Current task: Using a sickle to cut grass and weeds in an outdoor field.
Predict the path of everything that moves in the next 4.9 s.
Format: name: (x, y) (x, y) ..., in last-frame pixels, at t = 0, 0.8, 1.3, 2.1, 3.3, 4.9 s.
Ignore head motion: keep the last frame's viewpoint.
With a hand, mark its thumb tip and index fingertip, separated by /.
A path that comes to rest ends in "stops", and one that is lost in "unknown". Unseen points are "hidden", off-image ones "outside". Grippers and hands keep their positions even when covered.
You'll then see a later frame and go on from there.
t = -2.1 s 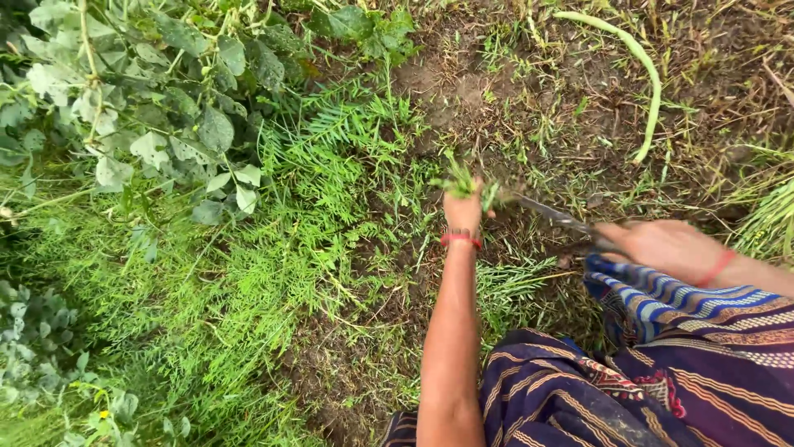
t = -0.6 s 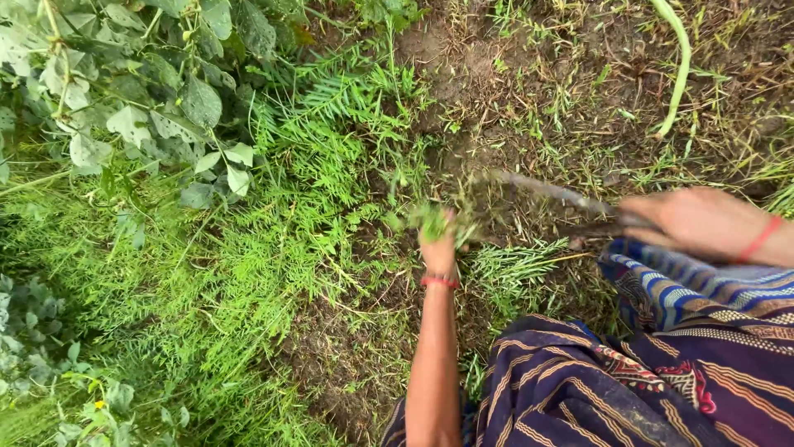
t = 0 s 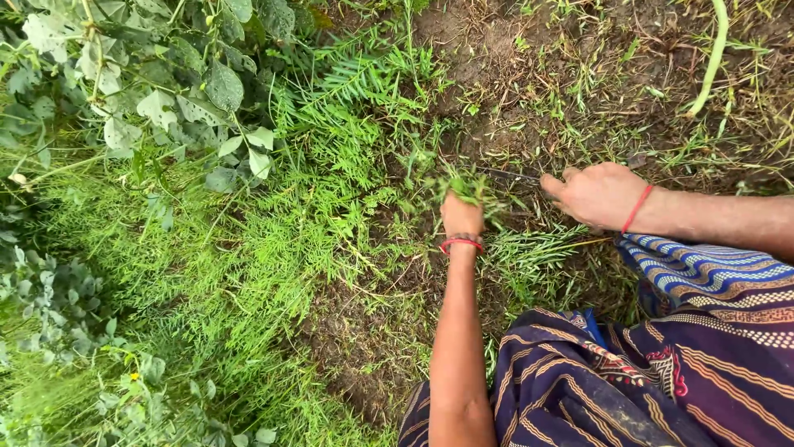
metal sickle with dark handle: (521, 178) (550, 180) (505, 176) (554, 190) (501, 174) (519, 165)
bunch of cut green grass and weeds: (464, 189) (402, 242) (438, 192) (419, 198) (412, 171) (416, 141)
left hand: (477, 185)/(467, 192) (411, 229)/(407, 239) (459, 192)/(413, 191) (436, 195)/(431, 197) (435, 165)/(409, 161) (439, 139)/(423, 139)
right hand: (557, 204)/(554, 182) (599, 207)/(604, 194) (534, 200)/(535, 180) (605, 216)/(598, 191) (541, 196)/(538, 179) (564, 188)/(547, 166)

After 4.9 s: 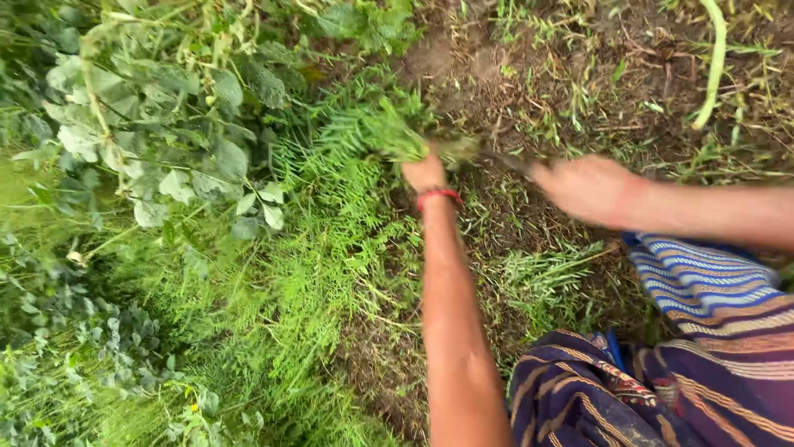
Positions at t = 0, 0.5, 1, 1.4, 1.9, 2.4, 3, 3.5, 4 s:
metal sickle with dark handle: (511, 163) (491, 142) (472, 167) (560, 216) (519, 170) (514, 176) (498, 179) (470, 194) (492, 192)
bunch of cut green grass and weeds: (409, 143) (420, 197) (398, 162) (441, 198) (420, 222) (481, 201) (427, 229) (399, 193) (428, 255)
left hand: (432, 139)/(417, 140) (437, 189)/(428, 196) (418, 155)/(396, 153) (455, 188)/(429, 186) (427, 214)/(429, 211) (473, 222)/(474, 211) (447, 221)/(421, 217) (409, 186)/(397, 188) (442, 250)/(425, 255)
right hand: (559, 182)/(540, 160) (536, 169)/(534, 147) (508, 180)/(489, 158) (612, 247)/(609, 224) (573, 209)/(570, 179) (565, 206)/(562, 180) (540, 204)/(534, 182) (518, 207)/(497, 189) (541, 215)/(539, 193)

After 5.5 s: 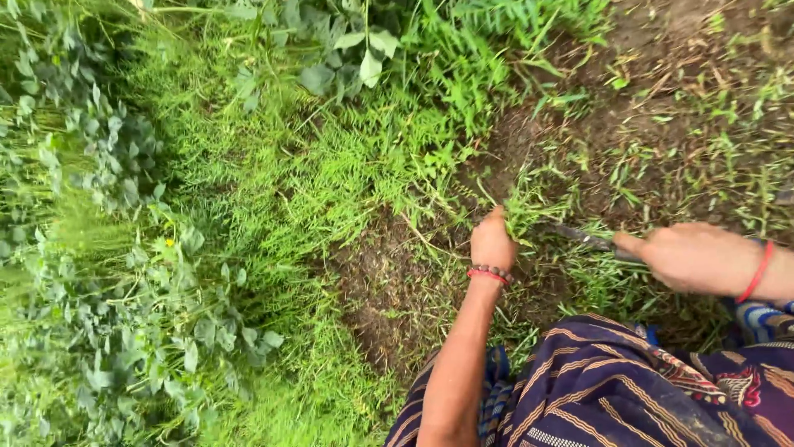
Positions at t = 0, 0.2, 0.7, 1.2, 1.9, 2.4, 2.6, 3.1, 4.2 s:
metal sickle with dark handle: (583, 237) (567, 244) (660, 182) (572, 206) (561, 249) (591, 187) (561, 188) (562, 192) (491, 198)
bunch of cut green grass and weeds: (522, 214) (527, 212) (482, 248) (437, 241) (543, 154) (405, 151) (441, 167) (468, 183) (439, 140)
left hand: (504, 233)/(504, 217) (509, 225)/(506, 209) (484, 266)/(489, 241) (440, 256)/(436, 234) (527, 178)/(526, 172) (415, 158)/(412, 152) (433, 191)/(427, 188) (447, 185)/(448, 185) (447, 165)/(424, 158)
right hand: (661, 263)/(613, 239) (627, 265)/(583, 241) (759, 235)/(730, 188) (650, 239)/(630, 211) (586, 297)/(594, 274) (661, 242)/(656, 213) (622, 236)/(613, 209) (607, 243)/(612, 214) (520, 225)/(522, 208)

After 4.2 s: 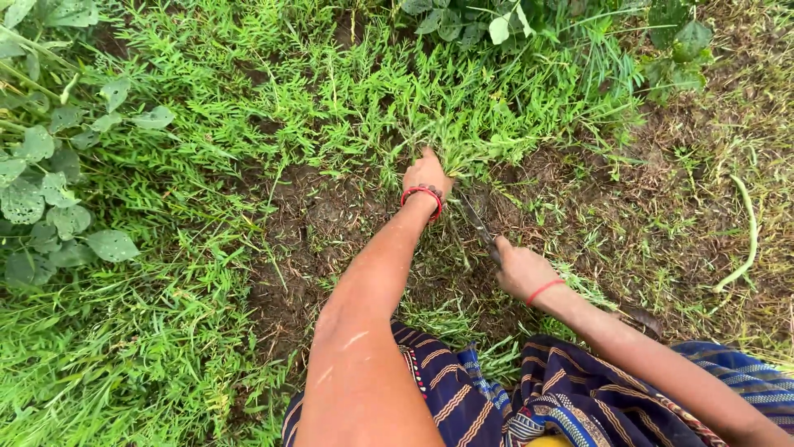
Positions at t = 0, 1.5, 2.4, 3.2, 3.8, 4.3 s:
metal sickle with dark handle: (480, 227) (529, 257) (514, 265) (483, 227) (461, 209) (484, 226)
bunch of cut green grass and weeds: (457, 151) (452, 132) (503, 168) (420, 138) (467, 144) (472, 152)
left hand: (449, 176)/(425, 157) (430, 148)/(424, 139) (475, 184)/(475, 185) (416, 158)/(408, 135) (437, 148)/(440, 149) (442, 166)/(441, 170)
right hand: (497, 263)/(502, 249) (568, 317)/(562, 298) (539, 322)/(536, 294) (494, 287)/(499, 268) (475, 253)/(480, 236) (517, 275)/(513, 253)

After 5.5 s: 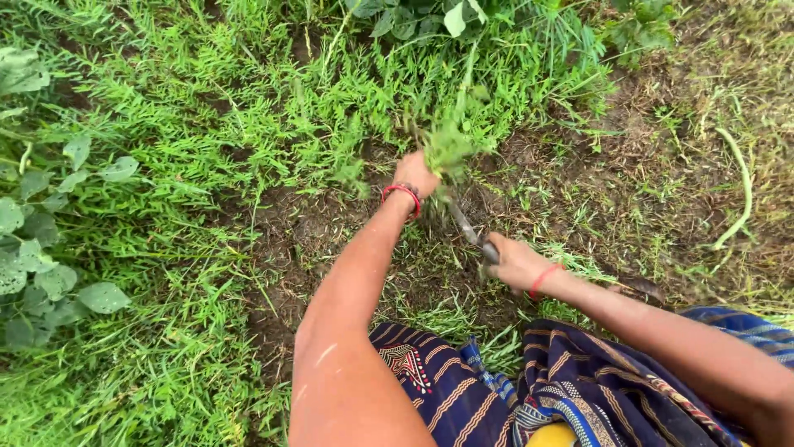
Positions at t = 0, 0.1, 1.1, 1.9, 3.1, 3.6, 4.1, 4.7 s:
metal sickle with dark handle: (462, 221) (480, 242) (499, 248) (545, 263) (529, 222) (497, 174) (492, 194) (520, 188)
bunch of cut green grass and weeds: (447, 149) (439, 140) (491, 146) (528, 194) (419, 144) (485, 136) (499, 122) (436, 135)
left hand: (438, 173)/(429, 151) (440, 165)/(432, 150) (490, 177)/(478, 174) (507, 210)/(503, 215) (422, 171)/(413, 161) (462, 155)/(444, 120) (479, 142)/(478, 141) (443, 158)/(437, 147)
right hand: (488, 271)/(490, 251) (516, 295)/(515, 273) (523, 304)/(525, 271) (590, 311)/(587, 290) (549, 277)/(553, 257) (505, 194)/(510, 184) (507, 223)/(509, 206) (533, 247)/(541, 226)

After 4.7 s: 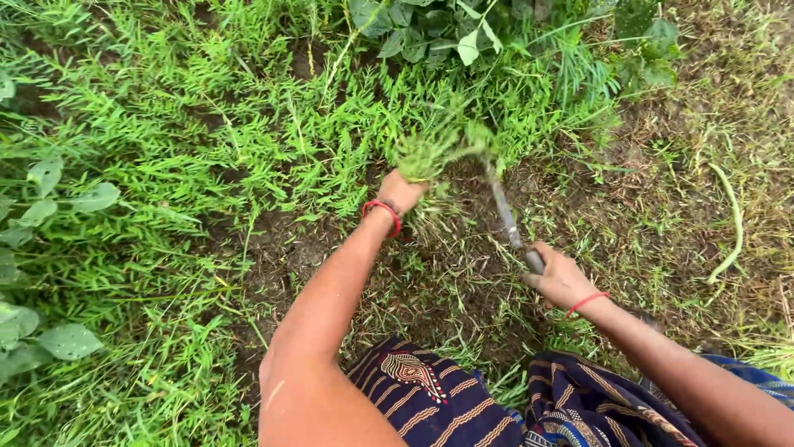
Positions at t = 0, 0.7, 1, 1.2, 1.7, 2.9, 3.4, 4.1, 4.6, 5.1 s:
metal sickle with dark handle: (507, 217) (469, 221) (470, 230) (473, 252) (487, 209) (455, 200) (463, 228) (492, 70) outside (281, 88)
bunch of cut green grass and weeds: (423, 161) (470, 142) (459, 145) (466, 150) (455, 169) (434, 140) (459, 160) (445, 160) (474, 143) (465, 174)
left hand: (430, 185)/(423, 173) (456, 162)/(453, 162) (448, 170)/(440, 167) (453, 174)/(451, 176) (440, 192)/(433, 189) (416, 165)/(412, 164) (426, 181)/(423, 178) (410, 184)/(417, 165) (451, 155)/(451, 136) (440, 198)/(437, 150)
right hand: (522, 278)/(528, 256) (486, 254)/(486, 236) (489, 260)/(486, 242) (502, 291)/(501, 274) (506, 250)/(512, 234) (465, 227)/(472, 210) (478, 263)/(487, 247) (522, 128)/(532, 110) (305, 15)/(295, 8) (378, 87)/(366, 73)

